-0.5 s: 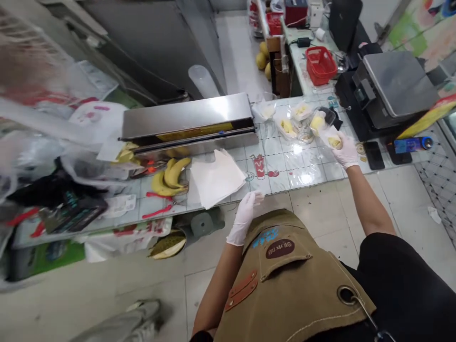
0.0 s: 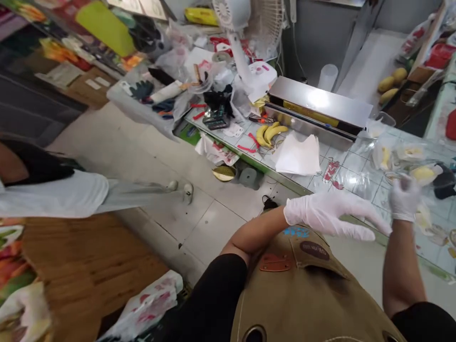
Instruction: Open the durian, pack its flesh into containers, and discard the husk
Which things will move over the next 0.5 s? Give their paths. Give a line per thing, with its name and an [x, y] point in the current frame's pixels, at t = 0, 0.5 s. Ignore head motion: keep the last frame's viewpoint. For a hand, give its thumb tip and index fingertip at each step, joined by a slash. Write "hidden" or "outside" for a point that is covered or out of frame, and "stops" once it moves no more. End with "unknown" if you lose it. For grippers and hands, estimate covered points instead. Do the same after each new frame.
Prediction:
right hand: [398, 184]/[400, 178] [261, 193]/[264, 191]

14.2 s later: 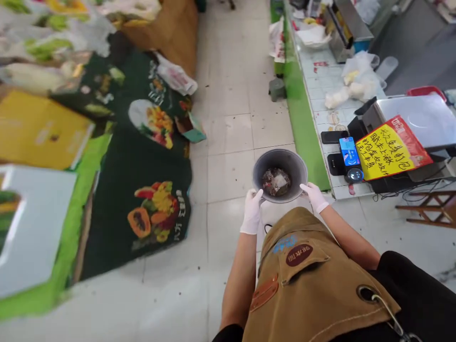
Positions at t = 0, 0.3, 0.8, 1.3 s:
gray round waste bin: [280, 175] [284, 137] [282, 114] [281, 92]
left hand: [264, 189]/[258, 193] [255, 141]/[253, 147] unknown
right hand: [298, 183]/[306, 187] [286, 144]/[285, 146] unknown

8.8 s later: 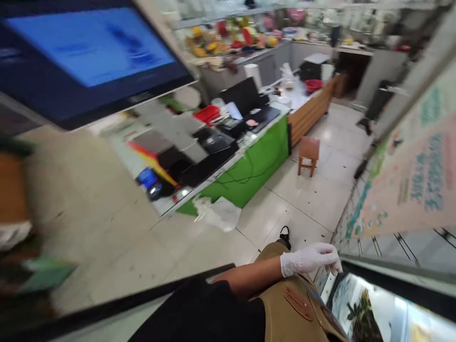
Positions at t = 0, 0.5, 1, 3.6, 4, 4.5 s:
clear container with plump durian segment: hidden hidden hidden [64, 161] [24, 198] [62, 276]
clear container with small durian pieces: hidden hidden hidden [101, 135] [60, 166] [98, 237]
left hand: [345, 260]/[334, 266] [257, 218]/[250, 217] [176, 199]/[165, 203] [94, 142]/[92, 141] [54, 165]/[64, 164] [97, 230]/[102, 224]

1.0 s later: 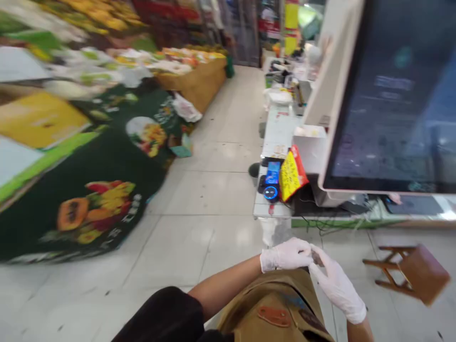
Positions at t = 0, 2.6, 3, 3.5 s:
clear container with plump durian segment: hidden [256, 118] [225, 133] [197, 226]
clear container with small durian pieces: hidden [283, 112] [255, 127] [242, 246]
left hand: [308, 262]/[298, 256] [275, 113]/[274, 110] [253, 122]/[256, 122] [243, 228]/[247, 220]
right hand: [310, 261]/[307, 246] [250, 118]/[248, 122] [217, 131]/[212, 136] [183, 225]/[176, 230]

